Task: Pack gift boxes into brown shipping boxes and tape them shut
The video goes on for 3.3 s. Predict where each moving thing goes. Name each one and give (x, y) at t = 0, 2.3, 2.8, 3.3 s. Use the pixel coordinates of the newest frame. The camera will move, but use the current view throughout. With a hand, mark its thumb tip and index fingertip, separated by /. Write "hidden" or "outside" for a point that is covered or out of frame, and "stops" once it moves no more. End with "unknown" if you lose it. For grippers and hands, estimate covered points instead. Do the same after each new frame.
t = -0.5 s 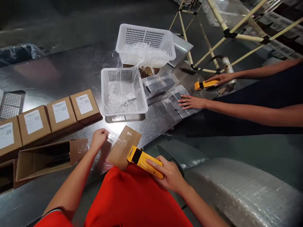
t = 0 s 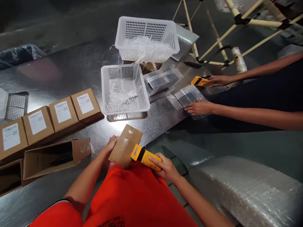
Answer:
yellow tape dispenser: (147, 158) (127, 146) (139, 158) (132, 147)
taped brown shipping box: (125, 146) (119, 137) (121, 135) (123, 135)
left hand: (118, 136)/(117, 139) (107, 143)/(101, 127) (117, 151)/(106, 131) (118, 145)/(107, 127)
right hand: (154, 166)/(147, 158) (132, 158)/(128, 144) (144, 170)/(140, 155) (134, 156)/(131, 145)

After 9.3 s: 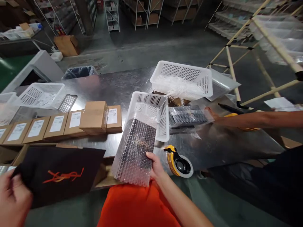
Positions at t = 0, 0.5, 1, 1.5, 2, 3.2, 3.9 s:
open brown shipping box: (106, 177) (104, 172) (108, 181) (99, 177) (115, 168) (116, 170) (117, 169)
bubble-wrapped black gift box: (136, 149) (135, 150) (115, 166) (108, 171) (118, 166) (116, 169) (116, 169)
right hand: (145, 154)/(141, 150) (142, 158)/(141, 141) (124, 178)/(112, 158) (120, 177)/(106, 162) (138, 166)/(127, 153) (129, 169)/(130, 171) (124, 173)/(118, 167)

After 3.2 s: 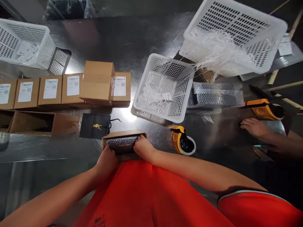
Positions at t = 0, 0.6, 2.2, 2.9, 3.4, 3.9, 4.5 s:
bubble-wrapped black gift box: (123, 143) (123, 143) (122, 156) stops
black YSL paper gift bag: (95, 126) (95, 126) (101, 115) (124, 140) (126, 145) (125, 141) (121, 144)
right hand: (137, 146)/(138, 147) (131, 149)/(125, 142) (112, 127)/(109, 117) (135, 153)/(125, 147) (123, 151)/(118, 146) (124, 145)/(118, 141) (129, 144)/(119, 141)

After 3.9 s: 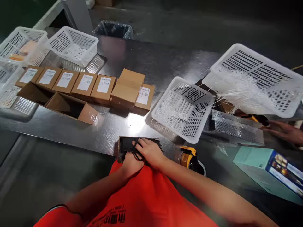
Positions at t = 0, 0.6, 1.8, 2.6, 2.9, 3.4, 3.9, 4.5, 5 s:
black YSL paper gift bag: (136, 146) (132, 147) (141, 144) (157, 152) (156, 140) (135, 140) (142, 141) (153, 141) (136, 148)
left hand: (141, 155)/(143, 154) (139, 156)/(139, 156) (134, 149)/(138, 142) (139, 145)/(139, 138) (139, 138)/(133, 128) unknown
right hand: (138, 148)/(133, 143) (145, 148)/(136, 142) (162, 141)/(150, 134) (185, 164)/(169, 155) (174, 142)/(166, 133) (146, 155)/(140, 135) (150, 159)/(145, 135) (150, 143)/(150, 136) (151, 154)/(139, 145)

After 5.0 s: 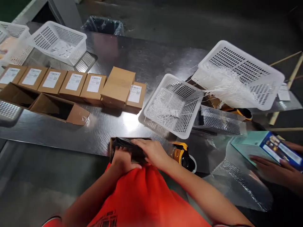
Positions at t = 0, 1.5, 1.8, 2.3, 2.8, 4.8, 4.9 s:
black YSL paper gift bag: (129, 148) (123, 145) (125, 146) (125, 147) (125, 142) (131, 142) (130, 140)
left hand: (139, 164)/(133, 149) (138, 162)/(131, 156) (137, 164)/(131, 160) (124, 157)/(123, 153) (111, 151)/(118, 146) unknown
right hand: (142, 152)/(131, 144) (133, 145)/(126, 141) (134, 145)/(129, 142) (141, 146)/(128, 139) (140, 146)/(129, 140) (135, 143)/(135, 143) (136, 144)/(135, 144)

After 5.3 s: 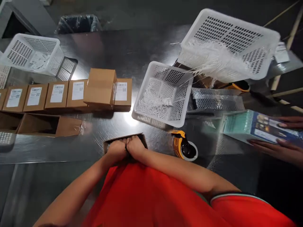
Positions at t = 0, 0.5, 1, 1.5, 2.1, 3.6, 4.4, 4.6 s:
left hand: (125, 147)/(126, 142) (106, 149)/(104, 137) (120, 145)/(106, 131) (119, 146)/(114, 135) (113, 149)/(109, 136) (121, 151)/(120, 148) (119, 146)/(111, 133) (121, 145)/(107, 129)
right hand: (130, 145)/(129, 143) (146, 144)/(143, 133) (135, 149)/(139, 133) (135, 145)/(139, 135) (143, 146)/(145, 133) unknown

